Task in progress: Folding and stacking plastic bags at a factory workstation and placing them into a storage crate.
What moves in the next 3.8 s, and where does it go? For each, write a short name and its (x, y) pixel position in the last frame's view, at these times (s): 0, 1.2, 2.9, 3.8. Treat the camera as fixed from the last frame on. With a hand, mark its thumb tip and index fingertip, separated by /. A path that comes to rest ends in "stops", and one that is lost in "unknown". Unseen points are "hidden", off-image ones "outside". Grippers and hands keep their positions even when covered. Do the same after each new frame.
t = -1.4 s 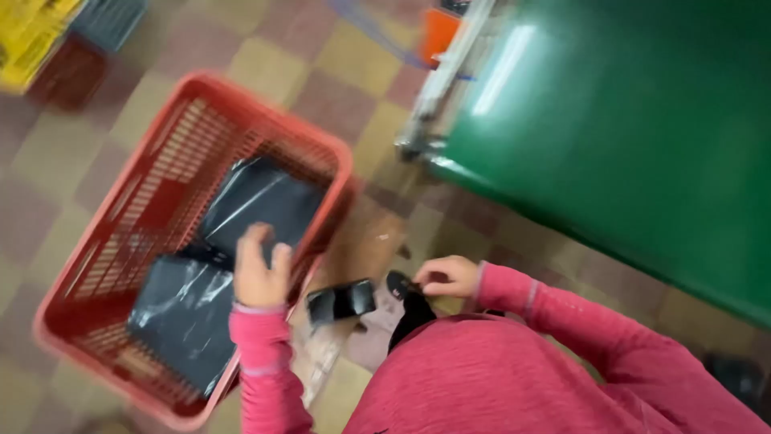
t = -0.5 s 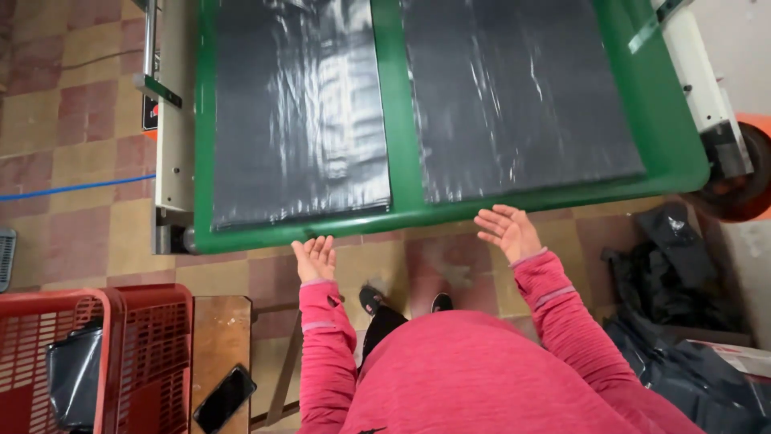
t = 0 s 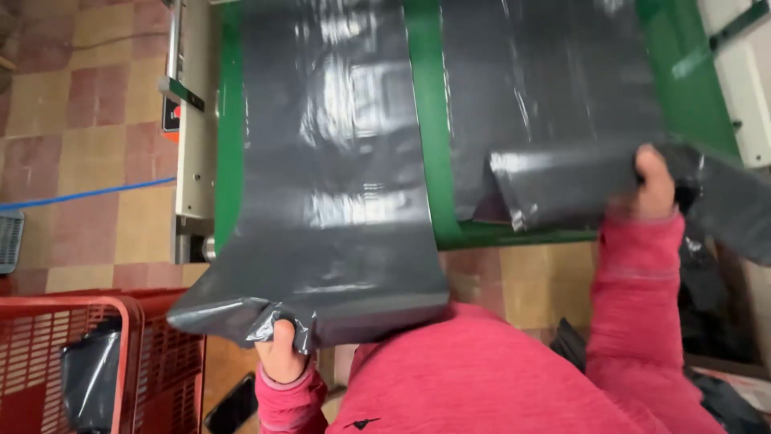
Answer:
black plastic bag bundle: (331, 181) (334, 104) (336, 144) (374, 176)
black plastic bag bundle: (560, 127) (488, 76) stops
left hand: (285, 317)/(289, 341) (255, 176)/(250, 179) (229, 116)/(255, 115) (346, 179)/(352, 191)
right hand: (618, 172)/(635, 154) (404, 70)/(415, 74) (407, 150)/(394, 148) (388, 237)/(379, 232)

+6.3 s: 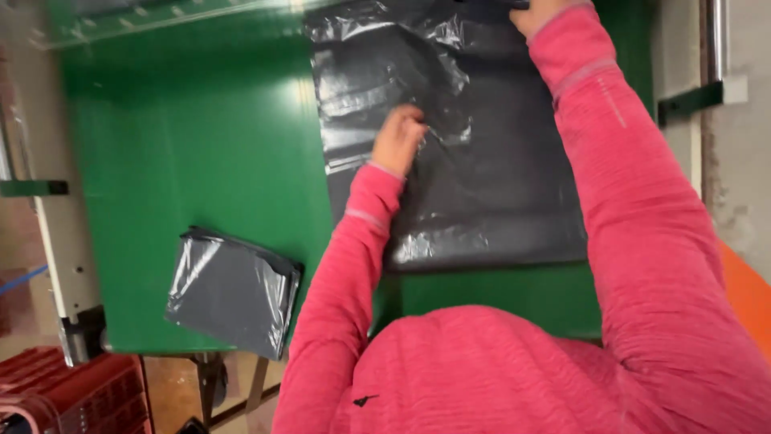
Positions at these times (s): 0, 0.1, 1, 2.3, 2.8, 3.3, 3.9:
black plastic bag bundle: (452, 139) (457, 149) (455, 191) (468, 273) (255, 257) (247, 266) (161, 372)
left hand: (414, 124)/(420, 112) (355, 104)/(392, 102) (393, 281)/(388, 280) (358, 363)/(347, 341) (170, 274)/(166, 277) (199, 265)/(180, 260) outside

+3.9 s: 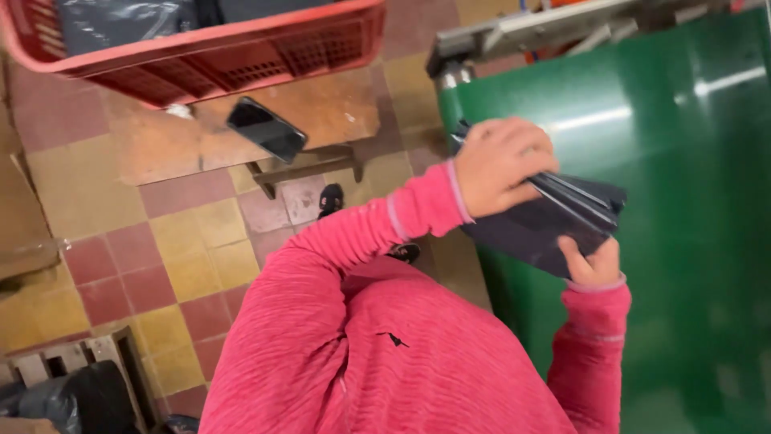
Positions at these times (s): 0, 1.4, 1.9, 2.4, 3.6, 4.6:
black plastic bag bundle: (542, 217) (162, 11) outside stops
black plastic bag bundle: hidden hidden hidden hidden (571, 285) (655, 181)
black plastic bag bundle: hidden hidden hidden hidden (623, 397) (606, 400)
left hand: (548, 187)/(551, 167) outside (423, 197)/(430, 188) (489, 257)/(485, 260) (434, 287)/(447, 247) (532, 115)/(517, 103)
right hand: (561, 235)/(563, 224) (233, 63)/(232, 57) (476, 331)/(482, 322) (510, 403)/(514, 398) outside (579, 289)/(575, 296)

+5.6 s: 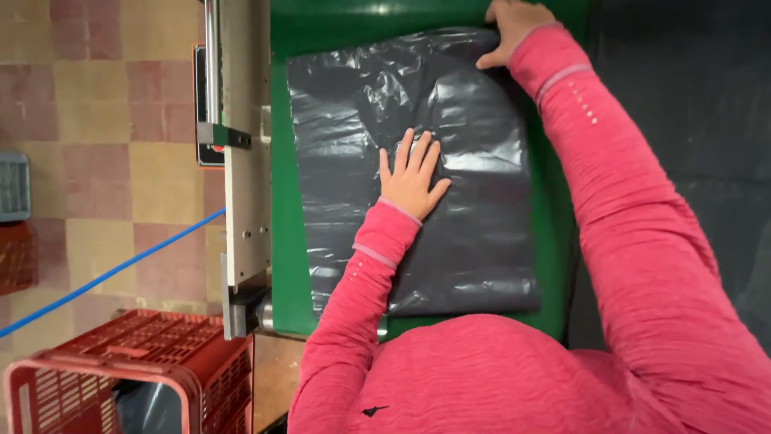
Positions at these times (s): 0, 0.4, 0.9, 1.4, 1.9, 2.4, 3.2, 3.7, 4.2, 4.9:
black plastic bag bundle: (412, 175) (427, 198) (419, 240) (430, 251) (439, 230) (429, 292) (421, 293) stops
black plastic bag bundle: (693, 157) (693, 157) (693, 157) (693, 157) (693, 157) (632, 198) (614, 158) (597, 128) (600, 131) (608, 174)
left hand: (448, 182)/(436, 144) (314, 165)/(377, 156) (318, 248)/(298, 246) (400, 359)/(392, 347) (385, 245)/(373, 245) (493, 272)/(481, 244) (564, 123)/(557, 121) (602, 172)/(585, 157) (769, 140)/(765, 104) (560, 135)/(548, 129)
right hand: (478, 70)/(492, 22) (490, 146)/(486, 128) (504, 297)/(493, 289) (405, 354)/(396, 333) (493, 271)/(489, 267) outside outside outside outside outside

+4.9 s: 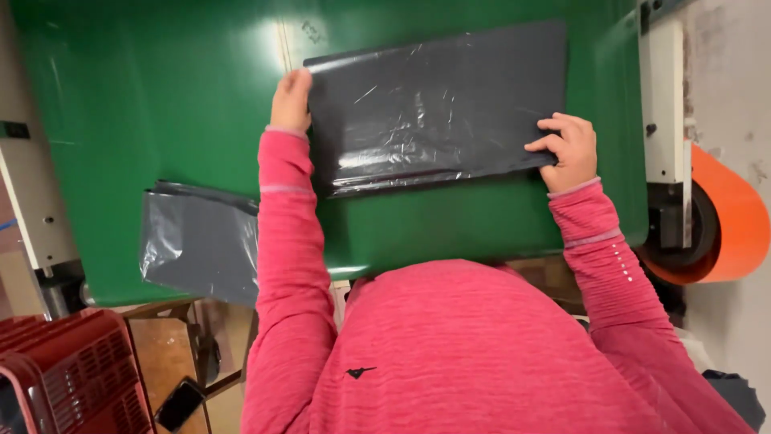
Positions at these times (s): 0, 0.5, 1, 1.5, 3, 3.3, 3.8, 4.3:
black plastic bag bundle: (436, 108) (440, 121) (477, 147) (484, 144) (93, 335) outside (47, 390) (67, 389)
left hand: (306, 73)/(306, 69) (396, 217)/(391, 209) (412, 126)/(414, 142) (425, 134)/(406, 126) (11, 386)/outside outside outside (71, 411)/(78, 412)
right hand: (539, 140)/(531, 148) (410, 215)/(403, 180) (516, 188)/(509, 185) (523, 191)/(525, 189) (125, 287)/(119, 274) outside (32, 371)/(32, 359) (75, 348)/(72, 338)

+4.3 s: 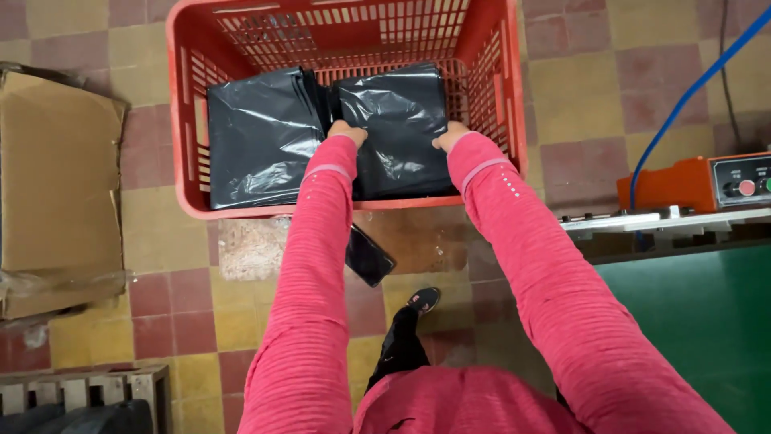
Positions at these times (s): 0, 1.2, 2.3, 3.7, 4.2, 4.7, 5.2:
black plastic bag bundle: (392, 133) (407, 112) stops
black plastic bag bundle: hidden outside (685, 407) (750, 386) (742, 395) (714, 379) (698, 377)
left hand: (365, 134)/(351, 129) (436, 201)/(422, 197) (569, 421)/(550, 411) (666, 347)/(643, 328) (648, 341)/(647, 332) outside outside
right hand: (437, 145)/(443, 135) outside outside outside outside outside outside

